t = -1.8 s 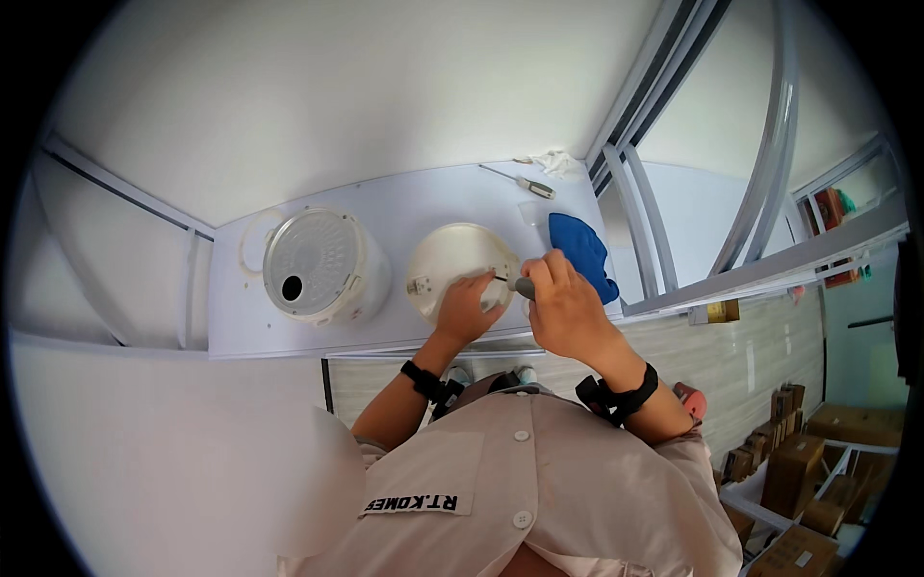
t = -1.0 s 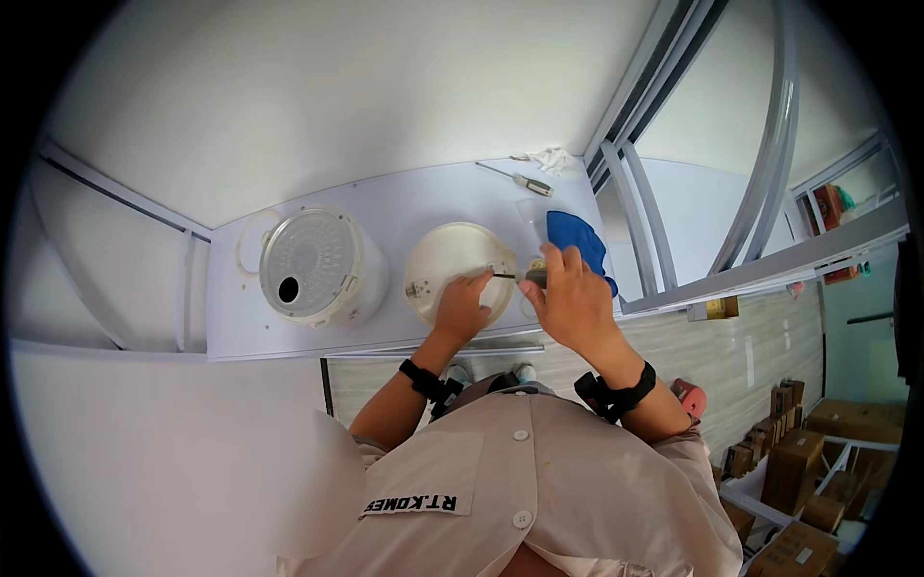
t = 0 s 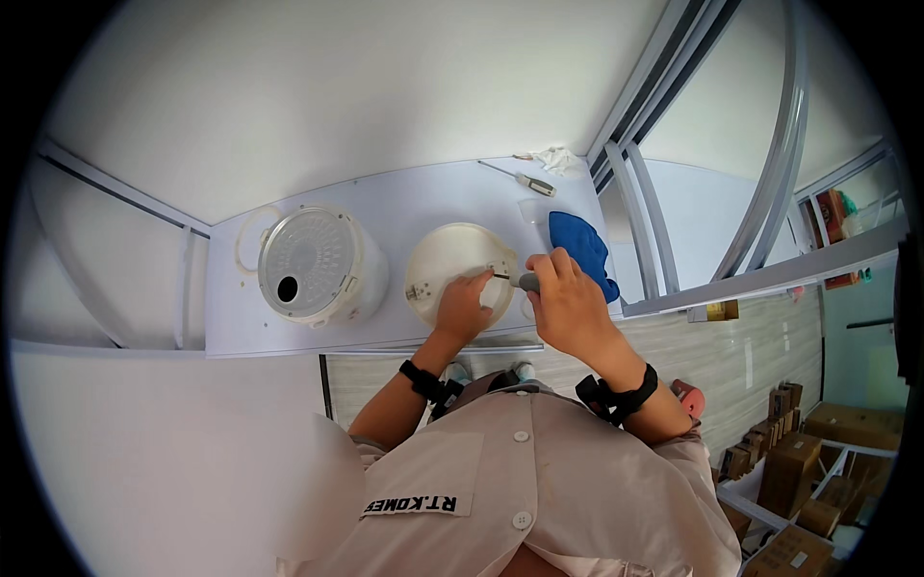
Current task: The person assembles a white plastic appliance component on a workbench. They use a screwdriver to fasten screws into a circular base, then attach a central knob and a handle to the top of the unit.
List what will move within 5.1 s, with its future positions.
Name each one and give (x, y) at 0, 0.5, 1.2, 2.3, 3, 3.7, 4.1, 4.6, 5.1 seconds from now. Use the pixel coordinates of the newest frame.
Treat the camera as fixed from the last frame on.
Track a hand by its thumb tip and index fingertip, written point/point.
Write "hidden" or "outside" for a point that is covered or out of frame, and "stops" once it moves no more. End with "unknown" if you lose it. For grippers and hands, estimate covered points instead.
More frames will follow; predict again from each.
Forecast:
gray-handled screwdriver with dark shaft: (523, 280) (521, 281) (522, 283) (526, 294) (524, 263) (505, 285) stops
left hand: (487, 307)/(491, 271) (487, 307)/(492, 271) (488, 307)/(491, 272) (484, 307)/(485, 273) (442, 313)/(468, 292) (436, 316)/(448, 306) (440, 327)/(450, 311) (423, 333)/(432, 318) (459, 342)/(463, 338)
right hand: (521, 286)/(541, 264) (530, 288)/(542, 267) (529, 290)/(539, 271) (533, 295)/(537, 287) (532, 282)/(539, 265) (494, 310)/(512, 292) (528, 307)/(543, 286) (548, 307)/(556, 306) (555, 299)/(558, 300)

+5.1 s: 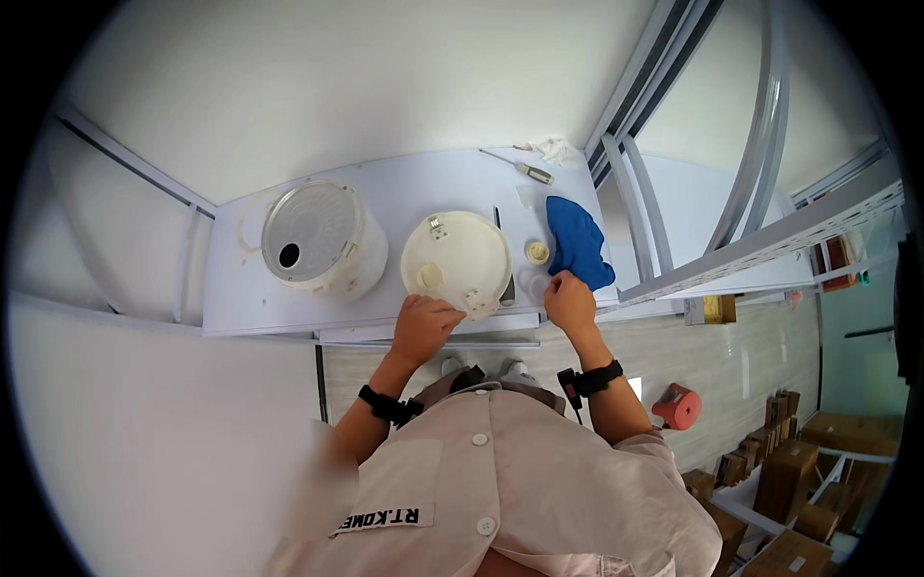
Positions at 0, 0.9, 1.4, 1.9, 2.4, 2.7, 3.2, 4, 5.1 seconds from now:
small translucent sealing ring: (539, 288) (530, 301) (459, 312) (450, 301) (454, 298) stops
left hand: (456, 321)/(460, 317) (497, 302)/(490, 288) (444, 314)/(442, 308) (438, 301)/(438, 290) (443, 297)/(443, 291) (442, 299)/(443, 295) (447, 302)/(446, 299) (446, 302)/(445, 302) (451, 314)/(450, 294)
right hand: (552, 284)/(555, 285) (533, 289)/(534, 284) (468, 303)/(469, 301) (465, 293)/(469, 291) (470, 295)/(473, 292) (471, 296)/(473, 294) (474, 298)/(474, 295) (468, 297)/(472, 295) (467, 311)/(467, 292)

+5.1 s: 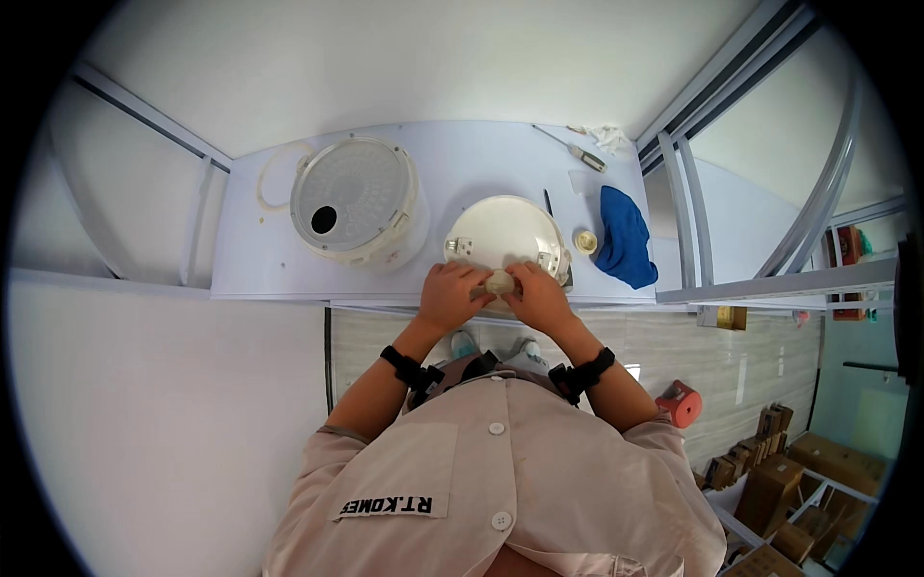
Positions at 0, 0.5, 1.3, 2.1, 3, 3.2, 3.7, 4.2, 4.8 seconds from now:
round cream plastic lid: (504, 252) (504, 250) (504, 250) (503, 249) (502, 245) (501, 244) (499, 243) (496, 243) (528, 233)
small translucent sealing ring: (500, 283) (502, 281) (499, 278) (495, 278) (497, 276) (498, 274) (493, 271) (492, 272) (527, 267)
small cream plastic knob: (585, 241) (585, 241) (585, 241) (585, 241) (586, 242) (582, 241) (576, 240) (567, 252) (598, 251)
left hand: (490, 295)/(490, 274) (491, 297)/(499, 271) (488, 288)/(491, 267) (486, 284)/(484, 274) (484, 275)/(482, 269) (482, 273)/(481, 263) (457, 273)/(429, 259) (473, 281)/(459, 272) (504, 284)/(488, 254)
right hand: (506, 293)/(508, 274) (511, 291)/(509, 272) (510, 272)/(512, 270) (495, 273)/(516, 273) (585, 246)/(584, 226) (587, 252)/(582, 222) (577, 252)/(574, 224) (563, 270)/(558, 239) (591, 268)/(595, 235)

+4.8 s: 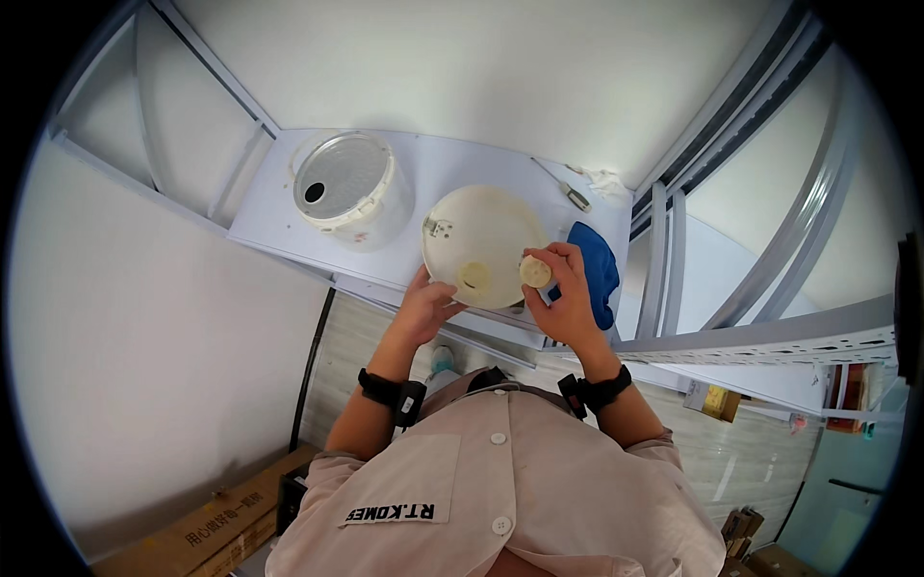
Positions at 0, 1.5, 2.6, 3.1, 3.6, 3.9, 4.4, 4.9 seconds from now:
round cream plastic lid: (485, 247) (427, 268) (390, 263) (393, 263) (403, 262) stops
small translucent sealing ring: (475, 277) (410, 307) hidden hidden hidden hidden hidden hidden
small cream plastic knob: (534, 271) (445, 303) (389, 309) (392, 306) (395, 305) stops
left hand: (450, 287)/(449, 259) (394, 332)/(416, 293) (368, 334)/(388, 296) (371, 336)/(390, 293) (379, 337)/(399, 301) (379, 337)/(399, 299) (377, 334)/(394, 297) (374, 325)/(395, 287)
right hand: (528, 288)/(532, 254) (432, 329)/(448, 297) (383, 329)/(395, 303) (382, 321)/(394, 297) (388, 322)/(395, 292) (395, 326)/(397, 296) (394, 322)/(392, 292) (398, 324)/(402, 290)

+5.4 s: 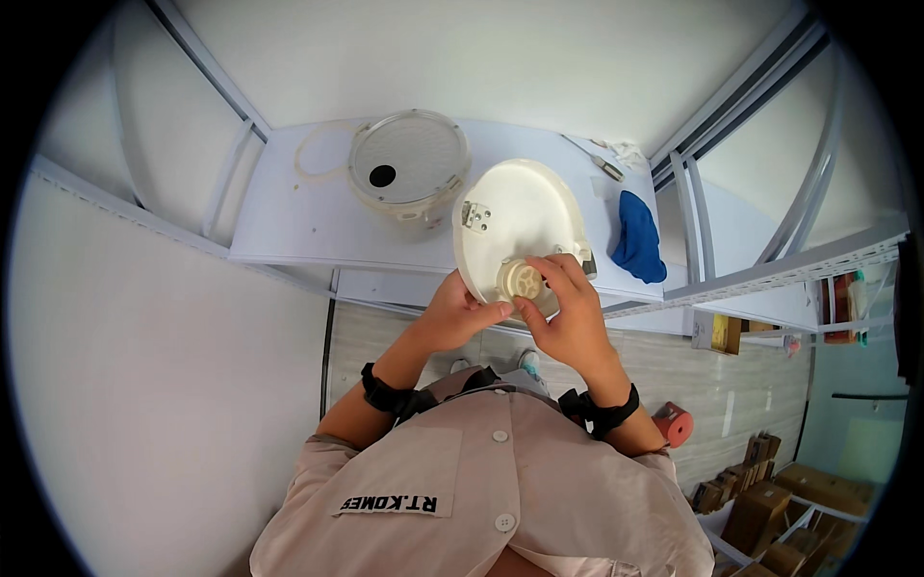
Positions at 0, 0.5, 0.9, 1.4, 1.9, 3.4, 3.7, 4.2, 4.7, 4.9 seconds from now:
round cream plastic lid: (520, 239) (519, 239) (523, 244) (517, 254) (523, 273) (529, 295) (528, 298) (519, 276) (528, 273) (527, 271)
small cream plastic knob: (523, 280) (514, 279) (514, 278) (545, 256) (550, 278) hidden hidden (553, 283) stops
left hand: (506, 307)/(513, 269) (493, 297)/(500, 262) (493, 296)/(500, 260) (479, 297)/(486, 260) (479, 310)/(488, 270) (491, 317)/(491, 278) (489, 317)/(484, 275) (481, 297)/(474, 261) (491, 291)/(483, 256) (490, 292)/(482, 255)
right hand: (523, 301)/(530, 261) (518, 300)/(523, 260) (519, 297)/(516, 253) (544, 273)/(551, 235) (518, 305)/(518, 298) (510, 317)/(508, 313) (510, 318)/(505, 313) (517, 316)/(515, 302) (510, 335)/(508, 323) (500, 343)/(497, 315)

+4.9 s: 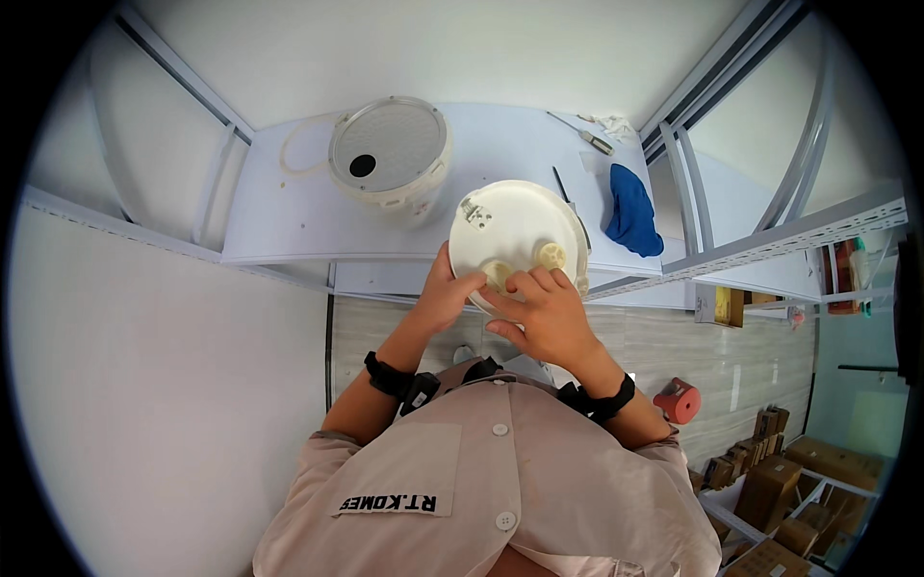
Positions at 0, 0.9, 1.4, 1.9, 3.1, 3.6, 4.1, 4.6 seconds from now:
small cream plastic knob: (549, 257) (541, 258) (527, 264) (528, 259) (537, 254) (540, 256) (538, 263) (545, 267)
right hand: (494, 326)/(488, 298) (545, 271)/(544, 236) (530, 282)/(527, 245) (539, 269)/(535, 235) (549, 265)/(543, 236) (549, 268)/(547, 238) (564, 258)/(539, 242) (569, 253)/(540, 243)

